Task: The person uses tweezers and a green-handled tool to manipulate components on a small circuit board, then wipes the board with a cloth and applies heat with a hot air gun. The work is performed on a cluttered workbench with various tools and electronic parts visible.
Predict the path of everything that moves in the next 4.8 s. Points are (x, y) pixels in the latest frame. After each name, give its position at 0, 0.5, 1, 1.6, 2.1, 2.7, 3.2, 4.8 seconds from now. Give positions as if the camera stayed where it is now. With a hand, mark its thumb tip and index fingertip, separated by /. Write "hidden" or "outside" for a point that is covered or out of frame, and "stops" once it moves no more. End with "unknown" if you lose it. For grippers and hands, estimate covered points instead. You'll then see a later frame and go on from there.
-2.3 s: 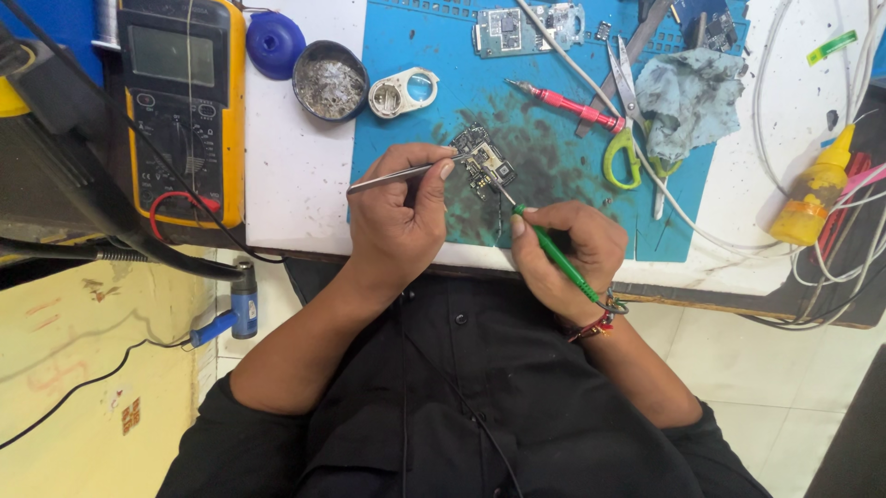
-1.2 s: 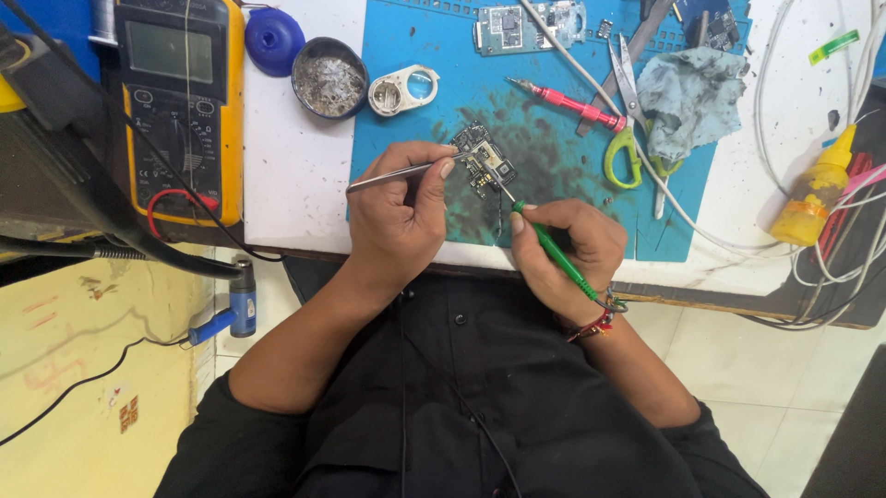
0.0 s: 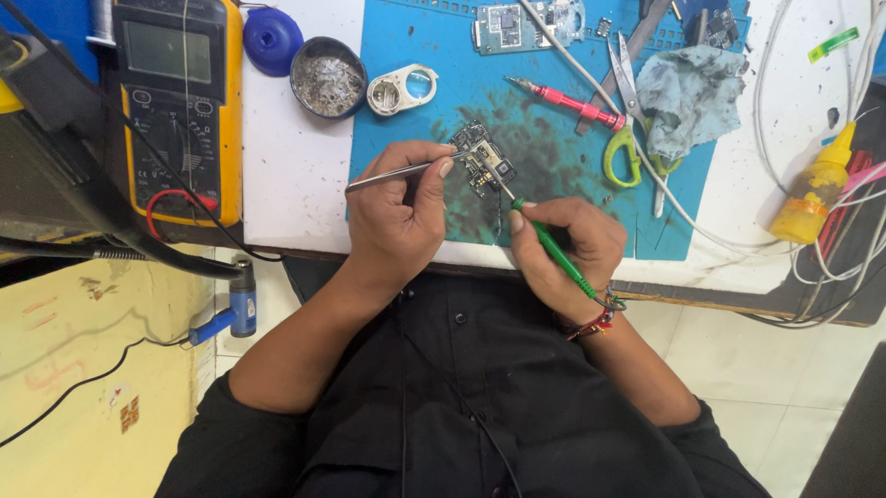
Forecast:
metal tweezers: (403, 172) (381, 168) (363, 168) (374, 170) (411, 173) stops
green-handled soldering iron: (544, 239) (534, 201) (511, 168) (530, 174) (562, 236) (556, 237) stops
left hand: (446, 156)/(444, 151) (426, 156)/(424, 143) (399, 156)/(395, 143) (414, 160)/(407, 144) (457, 160)/(453, 152) stops
right hand: (520, 215)/(532, 213) (508, 202)/(519, 157) (490, 202)/(497, 124) (480, 186)/(517, 120) (546, 216)/(549, 197) (533, 216)/(542, 210) stops

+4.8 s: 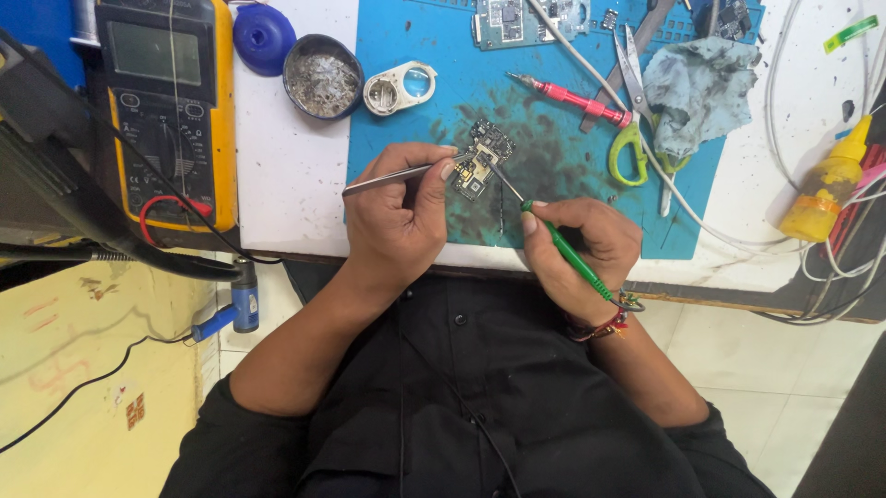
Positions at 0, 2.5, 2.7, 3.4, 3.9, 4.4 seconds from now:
metal tweezers: (401, 174) (412, 178) (426, 193) (746, 236) (703, 237) (625, 354)
stained light blue cloth: (698, 91) (698, 91) (698, 91) (698, 91) (679, 84) (525, 283)
left hand: (448, 158)/(443, 152) (459, 169)/(451, 158) (486, 186)/(476, 171) (560, 266)/(568, 227) (544, 249)/(547, 219) (570, 276)/(591, 276)
right hand: (532, 216)/(542, 214) outside unknown

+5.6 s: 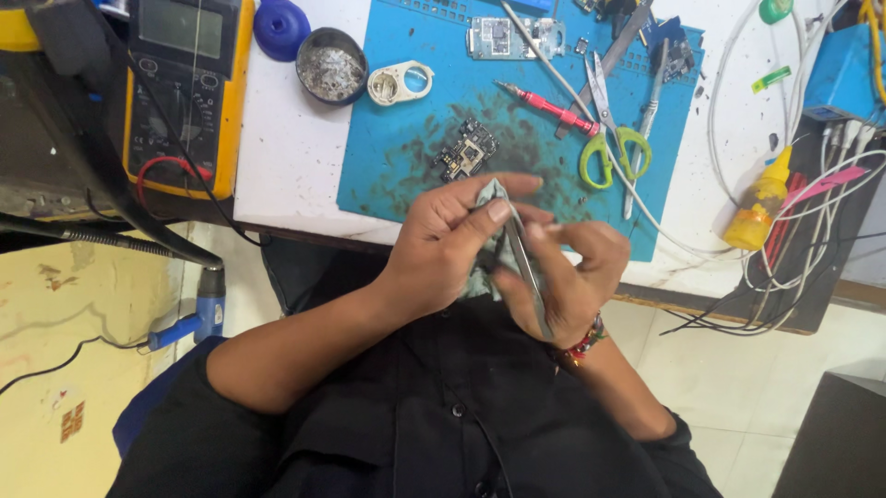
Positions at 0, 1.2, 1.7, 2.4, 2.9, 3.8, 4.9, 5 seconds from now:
metal tweezers: (523, 260) (535, 205) (537, 196) (531, 200) (581, 211) (530, 227) (528, 218) (531, 215)
stained light blue cloth: (491, 246) (492, 205) (494, 206) (488, 204) (528, 177) (503, 179) (497, 171) (500, 170)
left hand: (502, 206)/(534, 182) (470, 189)/(465, 135) (472, 191)/(466, 142) (472, 187)/(466, 152) (479, 192)/(464, 136) (470, 196)/(479, 113) (478, 197)/(472, 119) (478, 196)/(471, 120)
right hand: (497, 262)/(524, 228) (507, 191)/(505, 174) (507, 184)/(512, 167) (508, 181)/(511, 171) (548, 189)/(564, 171) (503, 207)/(511, 190) (507, 196)/(511, 186) (510, 196)/(514, 186)

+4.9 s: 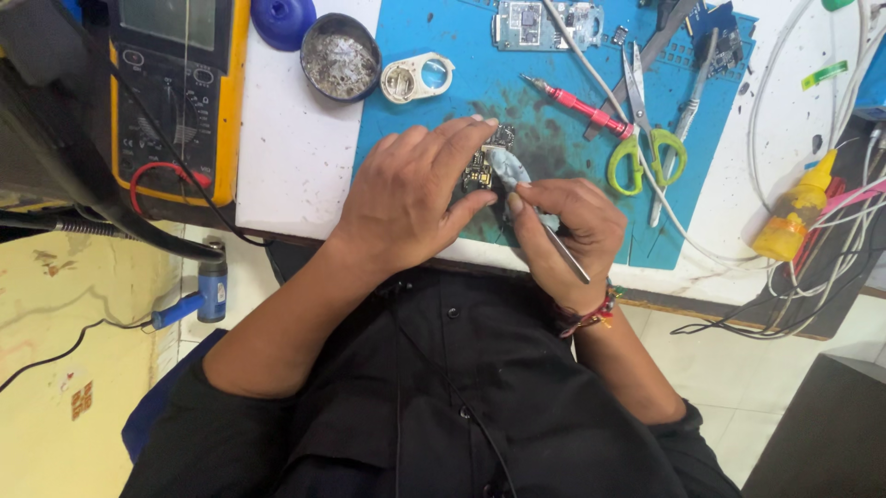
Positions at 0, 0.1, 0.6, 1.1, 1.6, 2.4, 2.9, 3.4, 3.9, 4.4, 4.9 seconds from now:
metal tweezers: (543, 225) (546, 221) (557, 275) (542, 230) (546, 225) (541, 226) (542, 225) (541, 225) (540, 228) (548, 217) (551, 219)
stained light blue cloth: (514, 177) (517, 175) (538, 209) (520, 174) (519, 175) (518, 171) (517, 170) (516, 171) (515, 172) (518, 165) (521, 168)
right hand: (521, 200)/(526, 190) (524, 200)/(529, 189) (536, 227)/(546, 227) (517, 199)/(525, 191) stops

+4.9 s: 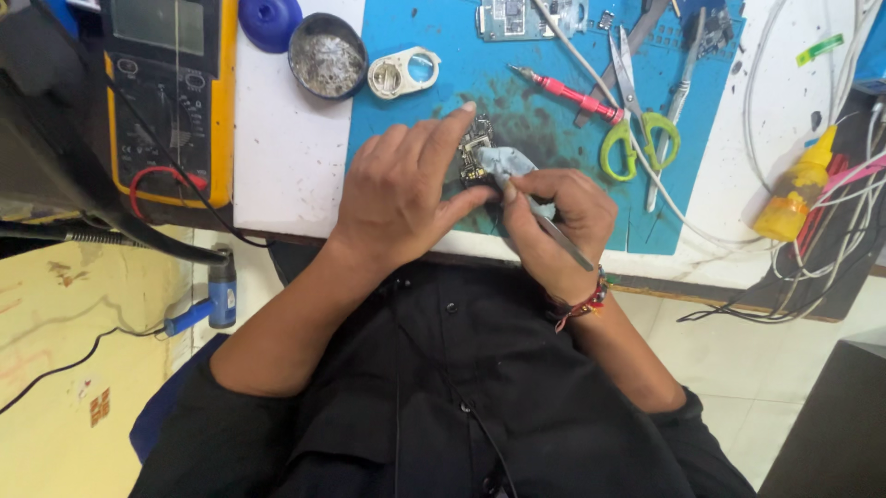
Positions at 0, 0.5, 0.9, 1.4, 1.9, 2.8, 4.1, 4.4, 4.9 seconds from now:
metal tweezers: (541, 216) (536, 216) (536, 219) (533, 221) (536, 219) (534, 220) (570, 219) (563, 219) (539, 215)
stained light blue cloth: (509, 166) (509, 165) (509, 167) (504, 168) (506, 169) (505, 170) (368, 65) stops
left hand: (485, 204)/(466, 110) (486, 203)/(466, 110) (484, 203)/(465, 110) (483, 205)/(464, 110) (483, 204)/(464, 110) (483, 204)/(464, 112) (424, 154)/(418, 83) (488, 199)/(476, 115) (493, 202)/(474, 117)
right hand: (508, 192)/(517, 187) (510, 190)/(518, 184) (509, 191)/(517, 185) (506, 191)/(515, 185) (507, 190)/(515, 185) (506, 191)/(514, 185) (557, 195)/(564, 176) (536, 197)/(547, 177) (512, 195)/(521, 181)

